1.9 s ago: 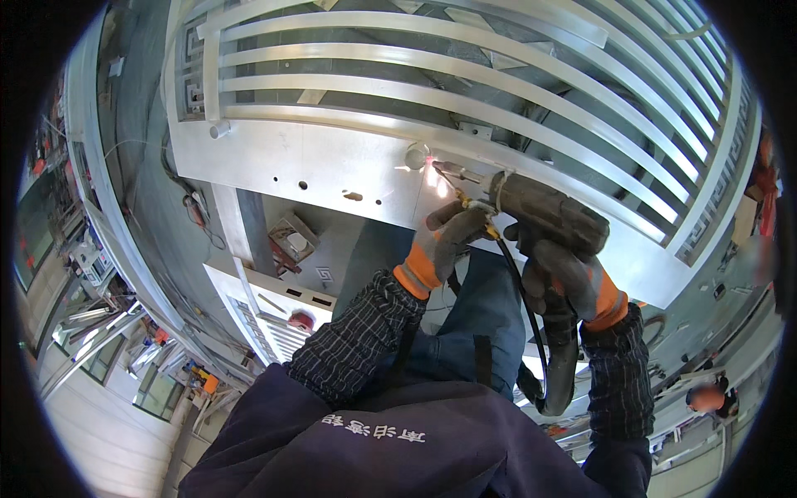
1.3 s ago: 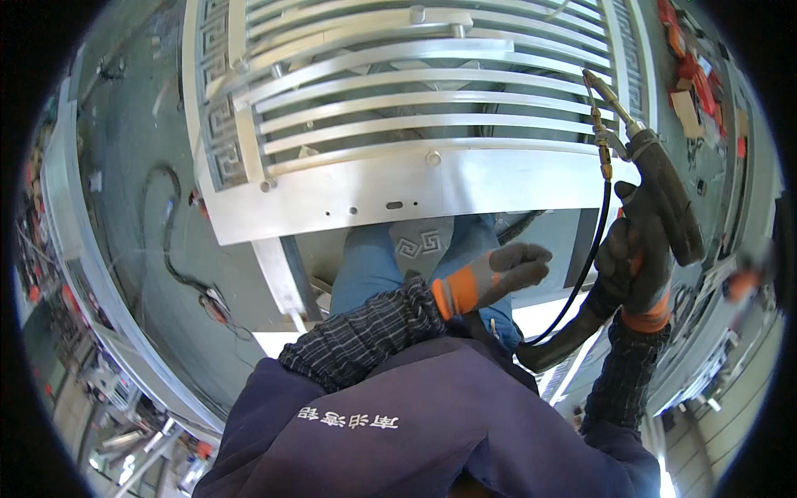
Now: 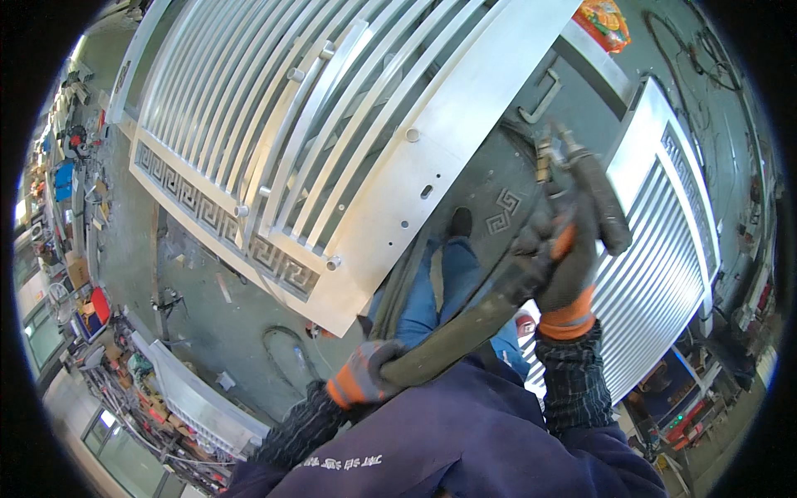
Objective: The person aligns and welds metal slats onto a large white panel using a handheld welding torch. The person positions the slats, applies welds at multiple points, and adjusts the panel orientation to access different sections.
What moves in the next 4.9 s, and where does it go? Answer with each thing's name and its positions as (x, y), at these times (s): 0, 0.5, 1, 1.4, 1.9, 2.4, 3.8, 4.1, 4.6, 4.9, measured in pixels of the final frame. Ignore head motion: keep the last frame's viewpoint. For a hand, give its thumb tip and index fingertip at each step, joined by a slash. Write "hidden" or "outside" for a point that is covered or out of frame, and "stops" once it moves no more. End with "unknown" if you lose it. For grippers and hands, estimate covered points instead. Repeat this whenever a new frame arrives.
handheld welding torch: (585, 205) (485, 197) (478, 181) (475, 178) (473, 177) (471, 180) (450, 205) (504, 221) (697, 207) (750, 202)
left hand: (407, 386)/(406, 351) (399, 319)/(404, 293) (438, 171)/(440, 166) (429, 162)/(442, 166) (427, 160)/(440, 165) (430, 167)/(438, 166) (416, 183)/(420, 178) (407, 231)/(421, 230) (329, 295)/(327, 289) (295, 221)/(272, 211)
right hand: (584, 209)/(553, 216) (486, 206)/(460, 207) (478, 189)/(462, 198) (476, 192)/(456, 194) (468, 195)/(454, 190) (465, 193)/(450, 195) (444, 216)/(422, 216) (505, 228)/(476, 224) (690, 226)/(670, 216) (731, 225)/(715, 206)

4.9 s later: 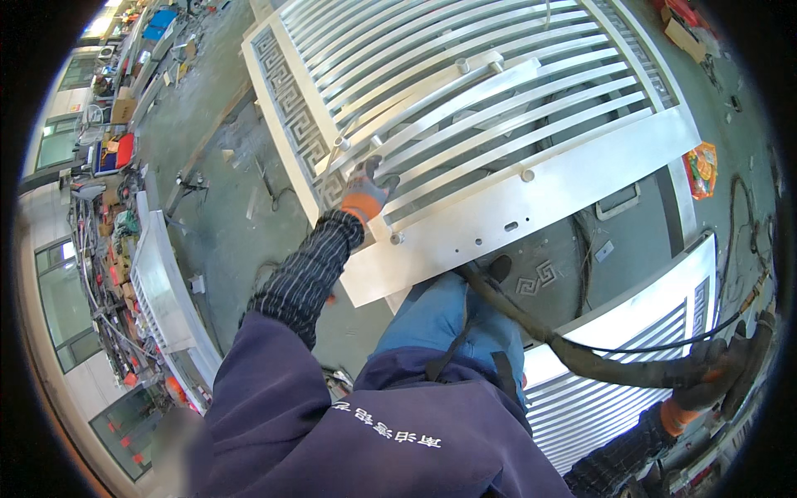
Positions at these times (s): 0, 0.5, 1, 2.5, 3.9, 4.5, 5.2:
handheld welding torch: (743, 359) (731, 314) (711, 305) (657, 373) (696, 346) (691, 311) (631, 108)
metal handle bar with two posts: (448, 112) (468, 108) (497, 187) (472, 189) (501, 183) (476, 128) (464, 147)
metal handle bar with two posts: (405, 102) (405, 102) (405, 102) (405, 102) (405, 102) (405, 102) (426, 104)
left hand: (394, 182)/(378, 160) (427, 144)/(416, 127) (428, 244)/(422, 209) (400, 247)/(395, 204) (463, 220)/(452, 191) (459, 154)/(447, 136) (389, 149)/(373, 123)
right hand: (723, 369)/(718, 352) (709, 338)/(694, 327) (685, 321)/(671, 307) (664, 370)/(660, 362) (674, 357)/(664, 343) (666, 326)/(660, 307) (630, 109)/(621, 123)

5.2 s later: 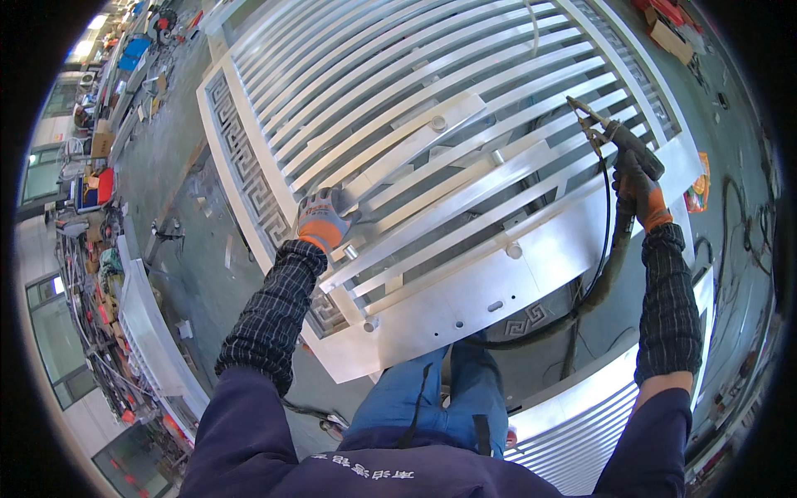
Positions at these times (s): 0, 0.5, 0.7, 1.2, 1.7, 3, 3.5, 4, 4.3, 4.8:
handheld welding torch: (630, 149) (615, 148) (607, 146) (616, 156) (611, 155) (611, 155) (611, 155) (611, 155) (609, 144) (418, 162)
metal handle bar with two posts: (389, 162) (395, 148) (400, 140) (498, 211) (530, 355) (433, 351) (515, 450) (556, 464) (557, 470) (553, 470)
left hand: (350, 221)/(330, 190) (350, 217)/(332, 192) (342, 228)/(324, 207) (415, 306)/(386, 261) (486, 369)/(496, 341) (414, 411)/(407, 364) (500, 452)/(501, 434) (532, 493)/(531, 481) outside/(534, 486) (543, 495)/(539, 487)
right hand: (632, 156)/(619, 170) (612, 160)/(612, 174) (606, 176)/(609, 179) (607, 244)/(621, 222) (614, 361)/(610, 321) (579, 397)/(558, 365) (596, 358)/(565, 337) (626, 192)/(602, 172) (590, 162)/(592, 172) (468, 198)/(448, 170)

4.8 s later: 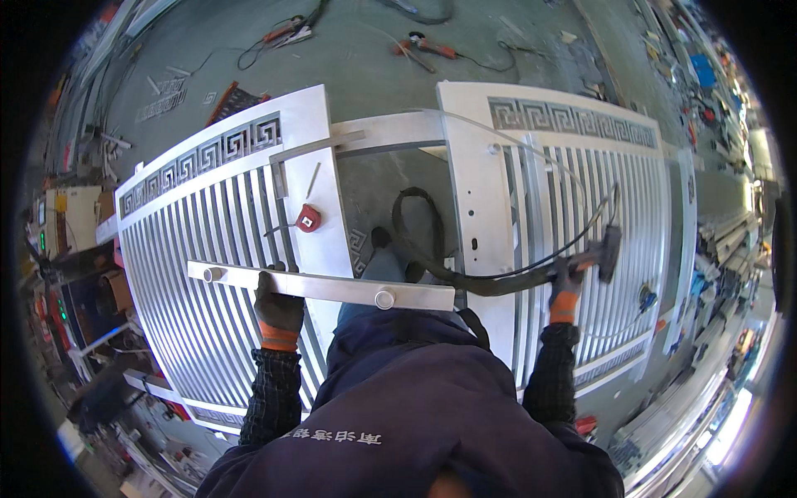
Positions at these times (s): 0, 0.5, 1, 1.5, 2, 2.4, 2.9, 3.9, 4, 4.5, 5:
handheld welding torch: (605, 253) (510, 23) (518, 96) (501, 101) (501, 96) stops
metal handle bar with two posts: (319, 288) (302, 326) (352, 353) (364, 347) (381, 350) (382, 346) (364, 346) (350, 287) (353, 287) (352, 281) (344, 275)
red tape measure: (308, 219) (308, 219) (308, 219) (308, 219) (306, 223) (267, 230) (235, 212) (229, 224) stops
metal try square: (303, 149) (303, 149) (303, 149) (303, 149) (303, 149) (303, 149) (303, 149) (261, 134) (247, 126) (287, 35) (314, 96)
left hand: (260, 276)/(273, 269) (253, 353)/(261, 338) (315, 402)/(315, 386) (336, 400)/(334, 389) (370, 394)/(365, 385) (378, 387)/(375, 378) (358, 385)/(357, 374) (341, 333)/(340, 323) (344, 333)/(343, 323) (334, 328)/(335, 317) (304, 317)/(310, 308)
right hand: (562, 260)/(572, 254) (492, 71)/(507, 55) (496, 113)/(492, 110) (502, 106)/(511, 105) (321, 215)/(293, 208) (283, 225)/(267, 213) (250, 212)/(240, 193) (248, 136)/(252, 136) (232, 124)/(236, 126) (290, 27)/(292, 28) (321, 95)/(320, 97)

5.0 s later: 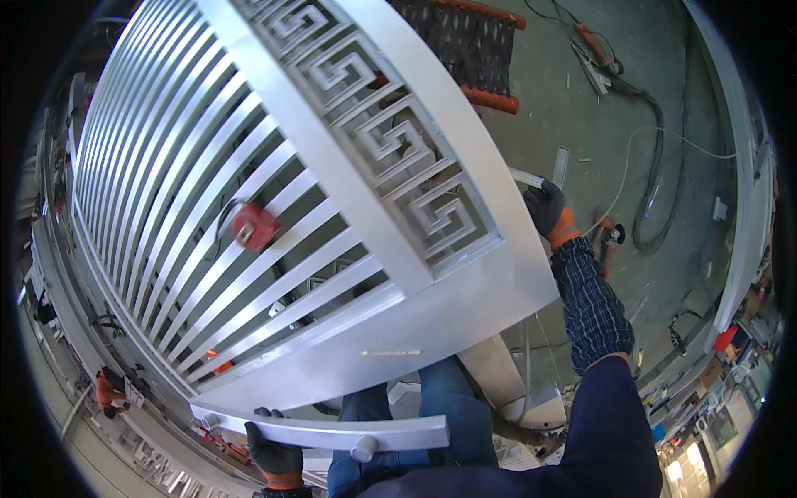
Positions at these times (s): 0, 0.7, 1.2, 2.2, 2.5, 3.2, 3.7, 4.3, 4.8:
metal handle bar with two posts: (314, 433) (312, 424) (337, 430) (329, 424) (333, 422) (338, 415) (327, 425) (322, 422) (333, 406)
red tape measure: (254, 228) (254, 228) (254, 228) (254, 228) (254, 228) (254, 228) (252, 217) (462, 198) hidden
metal try square: (538, 182) (457, 166) (464, 159) (484, 136) (484, 136) (484, 136) (484, 136) (484, 136) hidden
thin pale pencil: (391, 354) (391, 354) (391, 354) (412, 343) (549, 178) hidden hidden hidden hidden
left hand: (246, 426)/(256, 412) (247, 403)/(262, 392) (259, 407)/(271, 390) (251, 398)/(266, 384) (257, 394)/(272, 379) (261, 399)/(276, 380) (252, 409)/(266, 394) (254, 399)/(268, 388) (275, 402)/(283, 384)
right hand: (540, 187)/(535, 180) (468, 190)/(457, 187) (578, 202)/(576, 189) (481, 334)/(470, 342) (563, 205)/(558, 197) (517, 147)/(514, 120) (262, 228)/(255, 196) (456, 203)/(471, 188) (555, 206)/(562, 187)

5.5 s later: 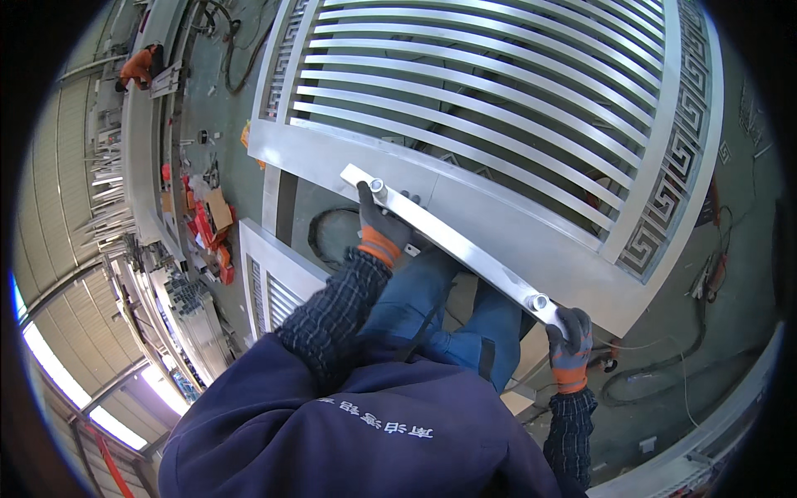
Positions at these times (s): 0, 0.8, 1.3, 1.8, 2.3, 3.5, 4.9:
metal handle bar with two posts: (455, 245) (498, 252) (507, 230) (496, 236) (484, 230) (482, 239) (481, 244)
left hand: (374, 187)/(398, 191) (427, 183)/(435, 196) (419, 172)/(409, 184) (396, 185)/(400, 184) (381, 183)/(393, 183) (388, 196)/(396, 189) (389, 199)/(395, 194)
right hand: (551, 327)/(563, 314) (580, 312)/(593, 299) (608, 285)/(614, 278) (628, 312)/(622, 302) (636, 306)/(627, 289) (640, 311)/(632, 292) (638, 315)/(628, 296)

